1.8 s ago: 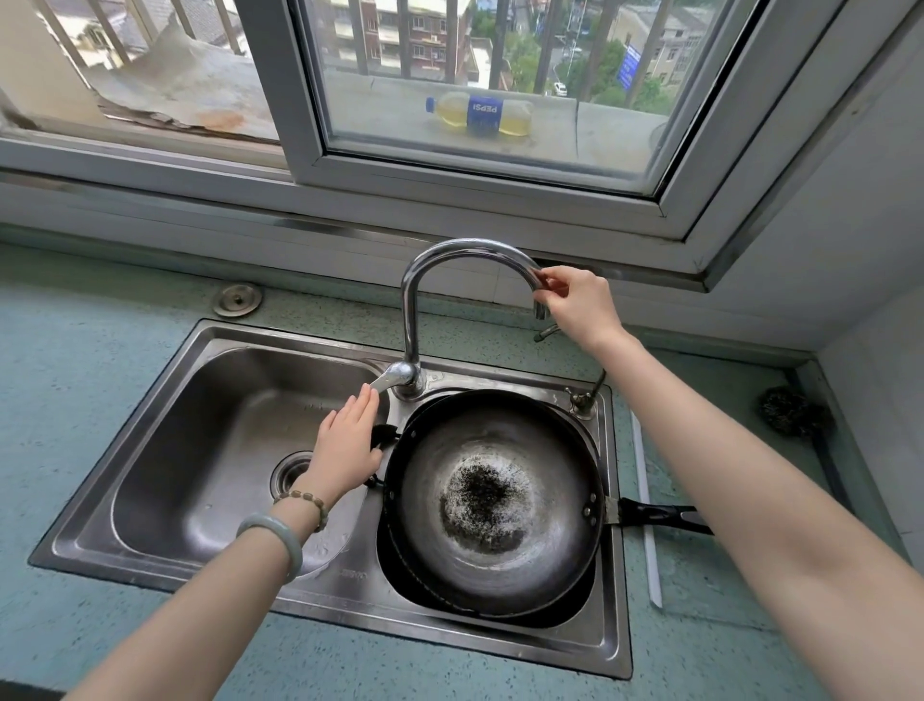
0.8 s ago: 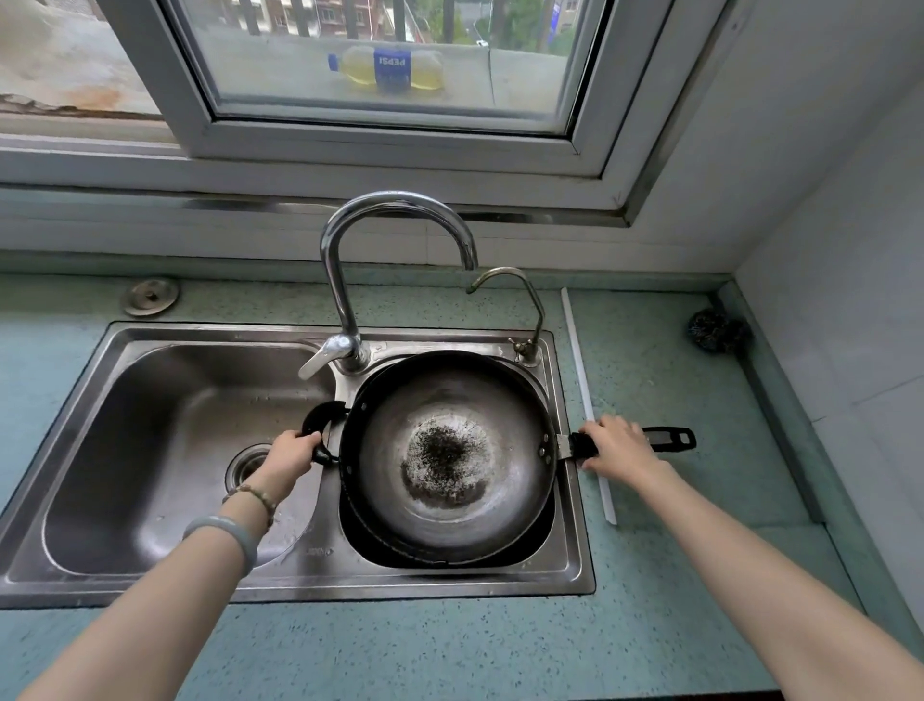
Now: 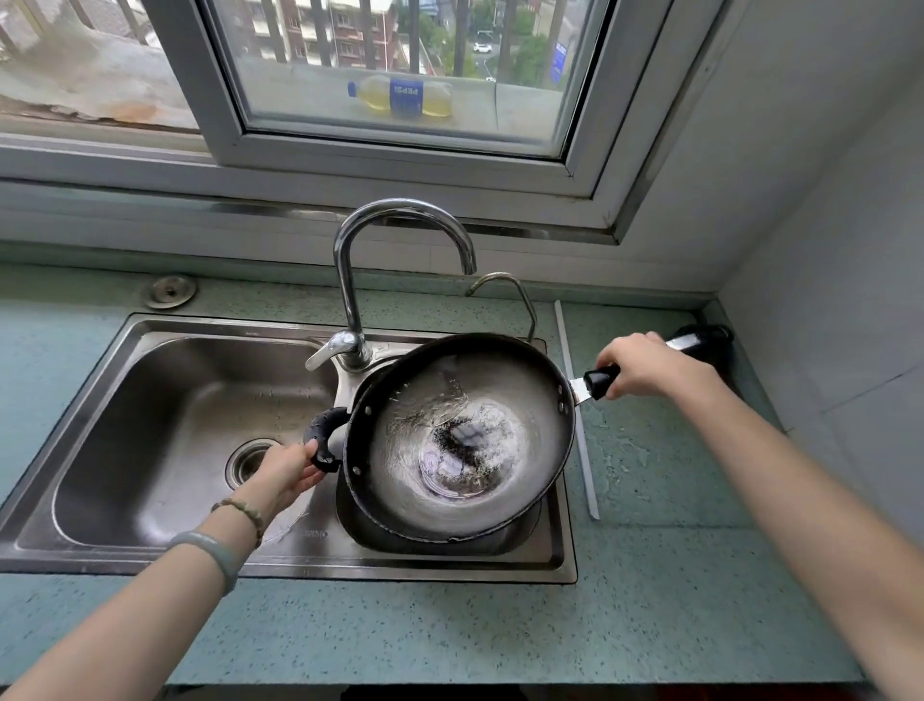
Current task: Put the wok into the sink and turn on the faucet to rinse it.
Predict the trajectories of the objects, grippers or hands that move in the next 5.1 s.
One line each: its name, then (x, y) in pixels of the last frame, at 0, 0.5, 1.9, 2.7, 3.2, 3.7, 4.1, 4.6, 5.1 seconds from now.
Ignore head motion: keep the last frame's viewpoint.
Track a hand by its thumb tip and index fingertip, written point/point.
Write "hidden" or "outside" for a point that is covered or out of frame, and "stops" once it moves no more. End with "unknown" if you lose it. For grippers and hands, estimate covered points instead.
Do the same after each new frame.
black wok with long handle: (459, 438) (455, 424) (444, 441) (449, 392) (452, 383) (459, 340) (466, 302) (467, 313) (464, 337)
left hand: (314, 446)/(318, 446) (305, 389)/(301, 380) (290, 405)/(292, 414) (296, 419)/(278, 392) (304, 429)/(274, 408) (304, 400)/(265, 381) (288, 361)/(244, 340) (282, 366)/(239, 345) (289, 395)/(246, 380)
right hand: (607, 395)/(602, 381) (601, 447)/(597, 414) (601, 442)/(589, 412) (611, 411)/(610, 381) (614, 416)/(617, 400) (640, 383)/(641, 365) (676, 356)/(669, 332) (668, 378)/(664, 355) (652, 393)/(652, 373)

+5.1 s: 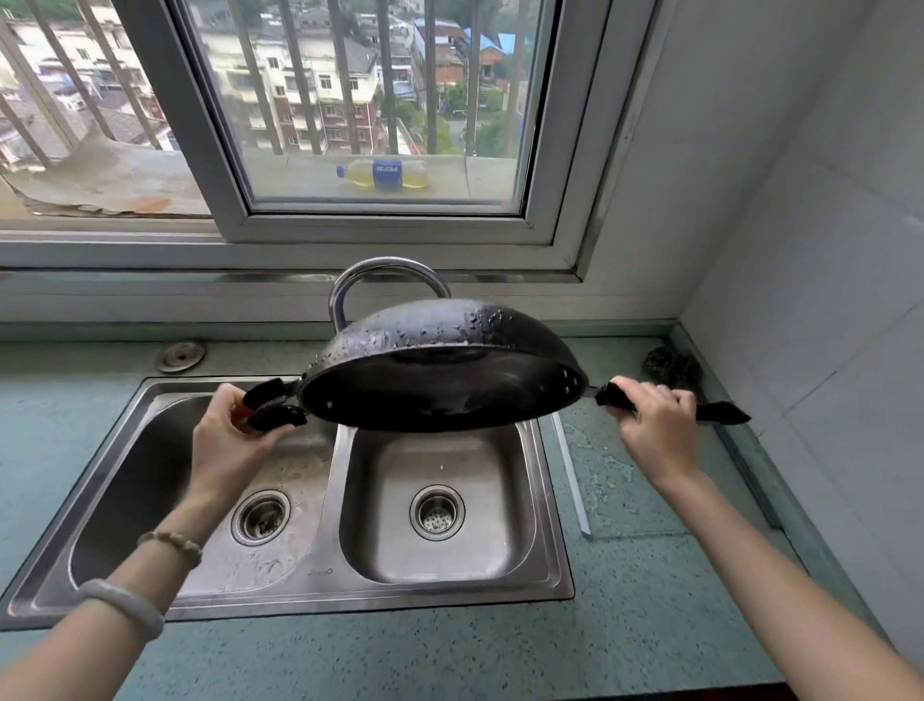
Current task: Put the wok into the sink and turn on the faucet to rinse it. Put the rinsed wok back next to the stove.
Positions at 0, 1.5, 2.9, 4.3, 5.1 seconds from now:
black wok with long handle: (443, 366) (447, 357) (313, 507) hidden hidden
left hand: (294, 431)/(256, 418) (299, 428)/(261, 413) (57, 588)/(58, 587) unknown
right hand: (615, 403)/(613, 386) (623, 392)/(623, 372) (474, 416)/(463, 403) outside outside

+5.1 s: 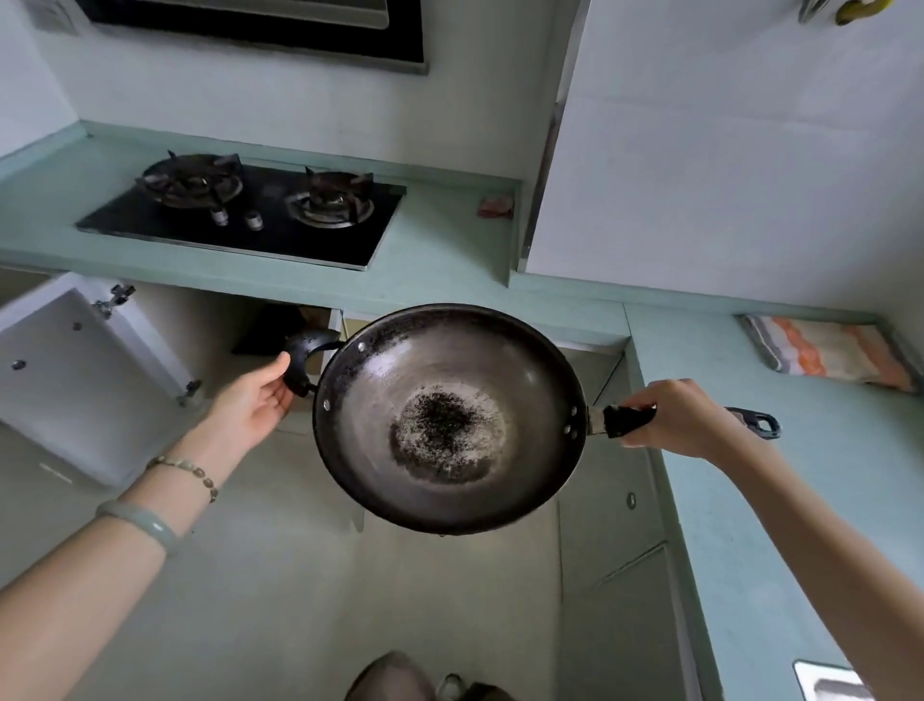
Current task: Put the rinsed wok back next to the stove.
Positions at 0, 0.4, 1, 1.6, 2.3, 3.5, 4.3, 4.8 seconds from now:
black wok with long handle: (450, 419) (430, 330) (431, 260) (440, 238) (432, 214) (436, 202) (445, 184) (441, 187)
left hand: (291, 357)/(292, 359) (307, 280)/(310, 281) (343, 218)/(343, 220) (370, 199)/(375, 192) (398, 179)/(398, 172) (409, 168)/(399, 163) (457, 227)/(478, 251) (424, 225)/(450, 254)
right hand: (626, 444)/(617, 428) (568, 350)/(567, 342) (536, 284)/(533, 276) (525, 269)/(527, 265) (486, 254)/(489, 248) (477, 233)/(487, 235) (499, 243)/(505, 257) (464, 267)/(464, 266)

